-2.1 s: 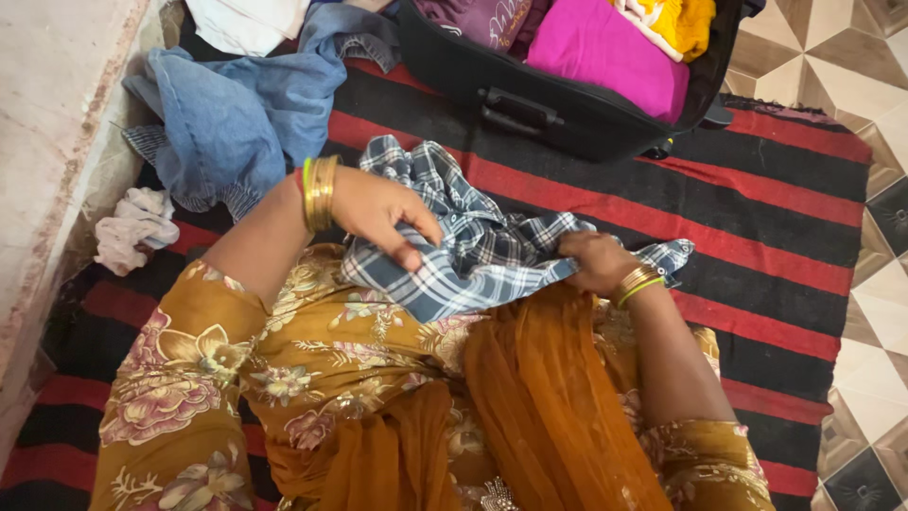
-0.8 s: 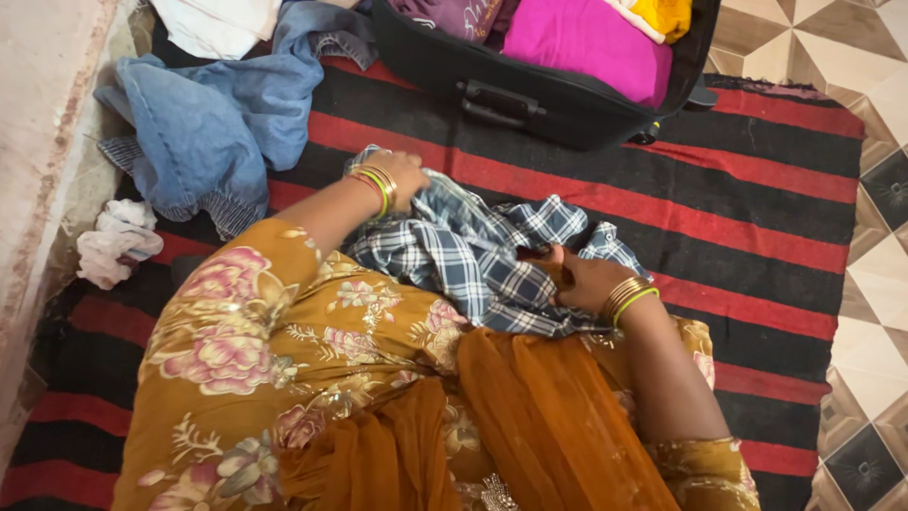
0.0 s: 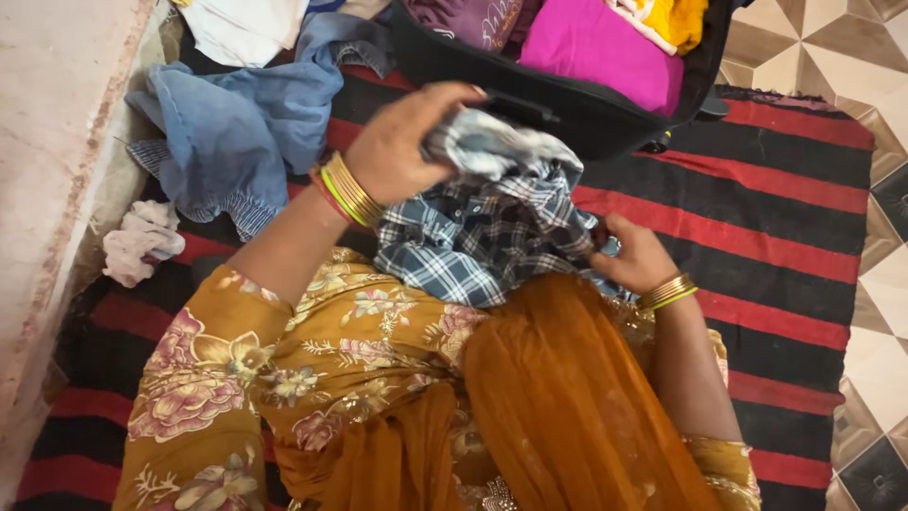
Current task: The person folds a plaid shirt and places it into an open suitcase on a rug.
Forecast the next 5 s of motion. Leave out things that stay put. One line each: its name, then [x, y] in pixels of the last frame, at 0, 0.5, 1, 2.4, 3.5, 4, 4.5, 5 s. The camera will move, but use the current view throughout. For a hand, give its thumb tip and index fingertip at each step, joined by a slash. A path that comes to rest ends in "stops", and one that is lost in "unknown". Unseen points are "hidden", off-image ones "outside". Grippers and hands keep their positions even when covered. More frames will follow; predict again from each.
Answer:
blue and white plaid shirt: [490, 213] [497, 223] [525, 230] [487, 209] [462, 151] [476, 111] [445, 147] [452, 157]
left hand: [462, 165]/[477, 93] [478, 209]/[505, 142] [451, 234]/[455, 219] [499, 166]/[493, 180] [446, 136]/[429, 98] [293, 37]/outside [232, 12]/outside [283, 83]/[270, 61]
right hand: [592, 258]/[599, 236] [570, 266]/[563, 244] [632, 241]/[626, 209] [512, 264]/[527, 208] [562, 192]/[592, 160] [770, 168]/[782, 150] [770, 202]/[762, 184] [701, 177]/[691, 179]

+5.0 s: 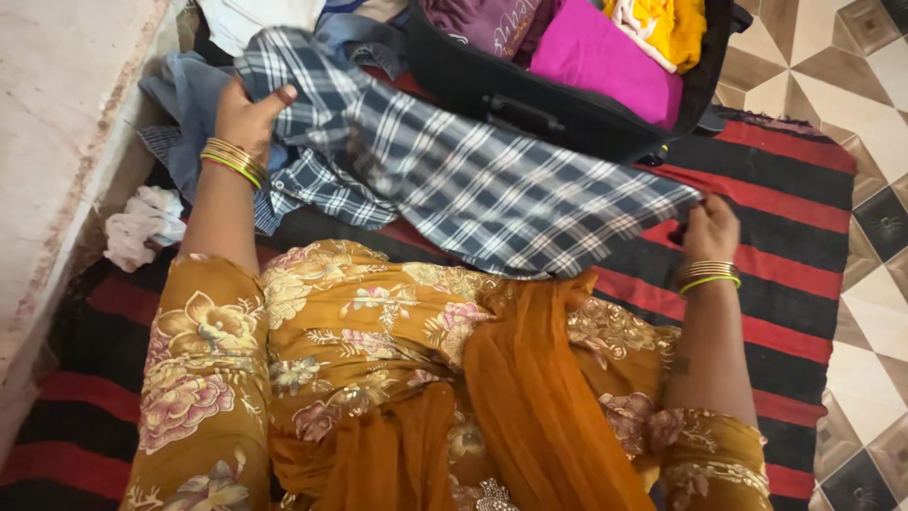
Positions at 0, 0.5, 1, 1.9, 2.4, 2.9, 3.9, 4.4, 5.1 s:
blue and white plaid shirt: [454, 170] [429, 178] [421, 178] [428, 175] [473, 220] [594, 64] [540, 149] [523, 174] [508, 165]
left hand: [292, 90]/[280, 68] [294, 123]/[278, 84] [306, 138]/[294, 104] [333, 199]/[344, 126] [363, 198]/[370, 176] [373, 44]/outside [354, 198]/[350, 194] [339, 250]/[316, 254] [341, 232]/[337, 216]
right hand: [695, 200]/[685, 201] [636, 207]/[629, 208] [513, 248]/[549, 186] [575, 214]/[590, 179] [617, 260]/[617, 237] [720, 152]/[817, 113] [724, 284]/[705, 278] [649, 312]/[655, 322] [652, 274]/[652, 284]

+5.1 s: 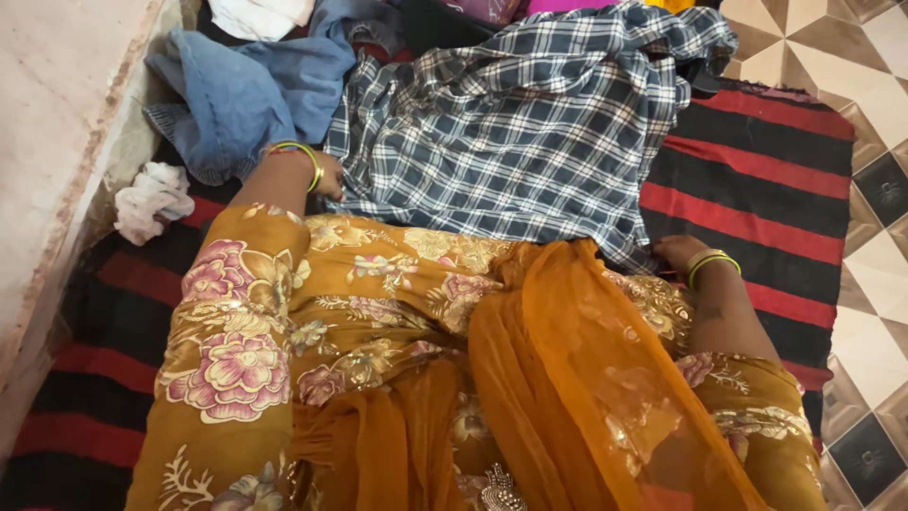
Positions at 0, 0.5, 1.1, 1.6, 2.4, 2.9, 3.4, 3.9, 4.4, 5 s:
blue and white plaid shirt: [511, 135] [519, 139] [512, 133] [499, 138] [509, 144] [500, 142] [506, 139] [513, 138] [514, 145] [548, 134]
left hand: [339, 202]/[335, 186] [360, 206]/[346, 187] [325, 227]/[310, 222] [326, 225]/[310, 216] [349, 224]/[335, 212] [348, 202]/[331, 188] [364, 204]/[344, 189] [351, 199]/[329, 188] [340, 190]/[334, 184] [314, 148]/[312, 107]
right hand: [656, 249]/[655, 259] [646, 241]/[642, 244] [623, 271]/[635, 279] [598, 262]/[612, 273] [574, 255]/[581, 265] [579, 255]/[588, 260] [567, 246]/[576, 257] [582, 246]/[586, 259] [674, 249]/[668, 252] [771, 215]/[776, 210]

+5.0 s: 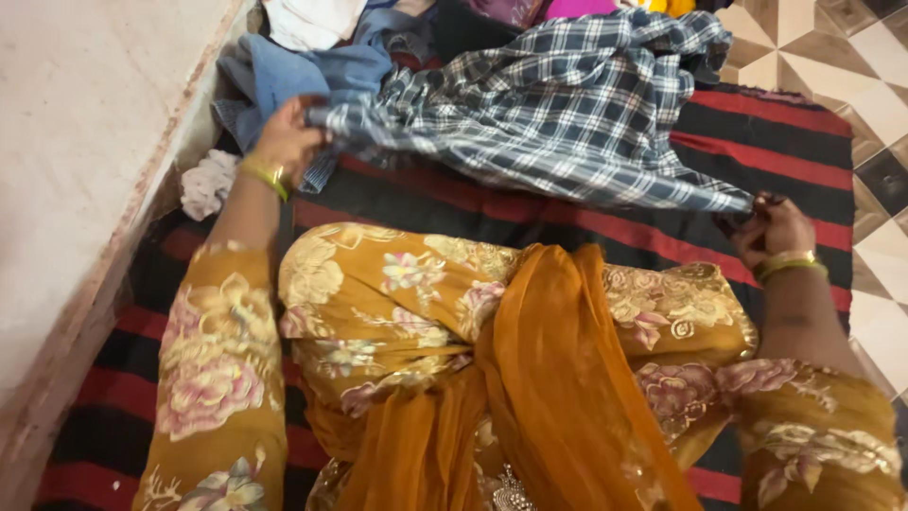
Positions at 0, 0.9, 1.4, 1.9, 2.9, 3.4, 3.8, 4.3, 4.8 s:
blue and white plaid shirt: [546, 121] [490, 188] [489, 184] [487, 178] [483, 162] [489, 158] [487, 162] [491, 152] [485, 152]
left hand: [326, 135]/[325, 98] [325, 257]/[330, 252] [381, 160]/[379, 138] [376, 170]/[374, 156] [387, 63]/[362, 31] [429, 173]/[430, 137] [424, 161]/[409, 121] [431, 125]/[428, 63] [347, 191]/[345, 171]
right hand: [762, 197]/[766, 192] [662, 300]/[676, 306] [636, 117]/[668, 131] [705, 157]/[695, 139] [666, 165]/[669, 151] [587, 200]/[597, 199] [641, 153]/[638, 160] [639, 140]/[662, 122] [582, 256]/[584, 236]

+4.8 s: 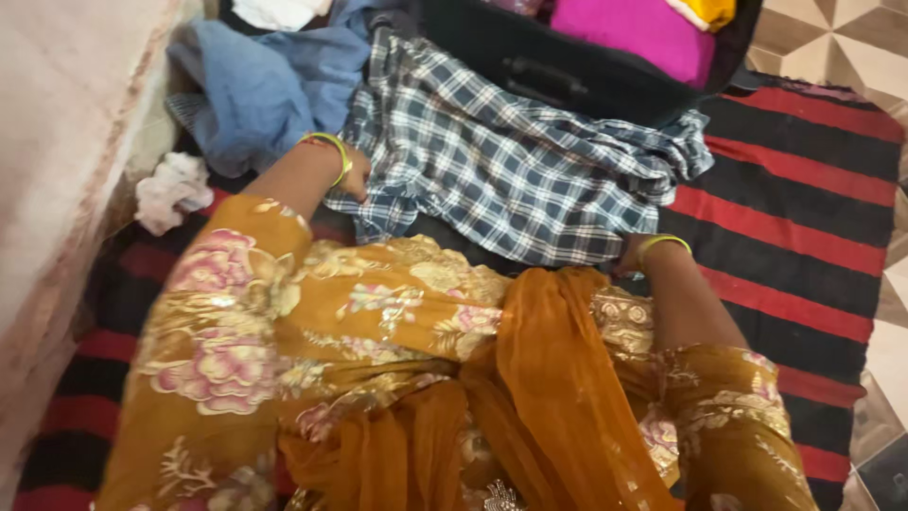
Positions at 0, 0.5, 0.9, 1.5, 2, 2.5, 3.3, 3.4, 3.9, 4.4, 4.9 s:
blue and white plaid shirt: [511, 163] [492, 158] [508, 179] [514, 170] [516, 169] [513, 167] [510, 175] [519, 166] [515, 167] stops
left hand: [361, 206]/[360, 180] [353, 244]/[353, 217] [321, 239]/[329, 230] [335, 204]/[317, 183] [324, 194]/[306, 184] [125, 227]/[142, 205] [207, 321]/[171, 330] [270, 270]/[260, 260] [384, 168]/[372, 156] [371, 104]/[363, 98] [368, 131]/[365, 84]
right hand: [611, 279]/[614, 253] [712, 210]/[720, 213] [673, 309]/[671, 303] [672, 295]/[668, 298] [668, 299]/[664, 301] [668, 310]/[660, 307] [668, 305]/[663, 303] [666, 304]/[660, 303] [662, 307]/[657, 301] [672, 320]/[661, 319] [678, 326]/[656, 323]

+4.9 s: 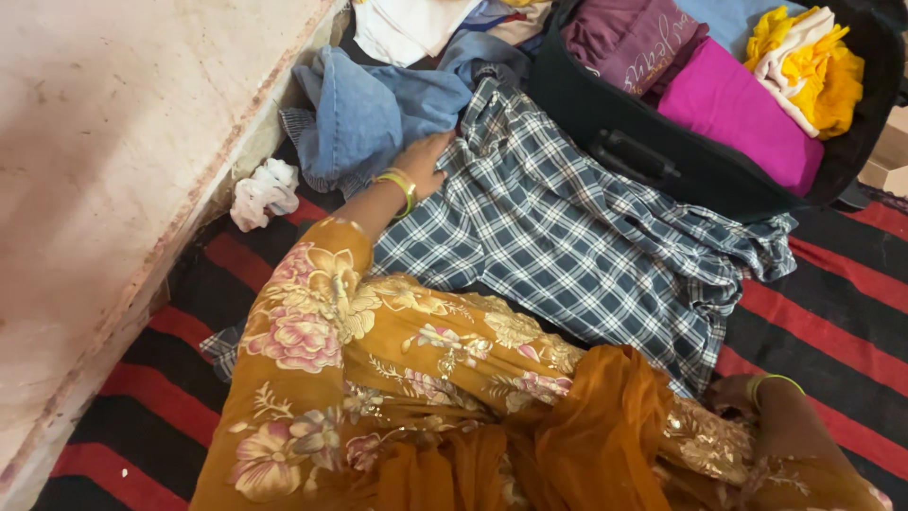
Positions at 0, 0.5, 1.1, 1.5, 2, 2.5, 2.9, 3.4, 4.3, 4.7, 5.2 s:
left hand: [444, 174]/[450, 132] [407, 252]/[401, 227] [344, 312]/[328, 290] [275, 349]/[256, 324] [240, 350]/[231, 327] [392, 219]/[399, 187] [573, 259]/[575, 230] [427, 246]/[437, 222] [438, 223]/[437, 204] [443, 236]/[454, 219] [431, 220]/[440, 210]
right hand: [723, 427]/[698, 419] [708, 414]/[694, 405] [696, 401]/[689, 399] [689, 400]/[685, 403] [693, 401]/[690, 399] [697, 317]/[707, 317] [615, 262]/[592, 276] [562, 296]/[581, 247] [592, 275]/[602, 260] [572, 266]/[574, 272] [590, 275]/[590, 260]

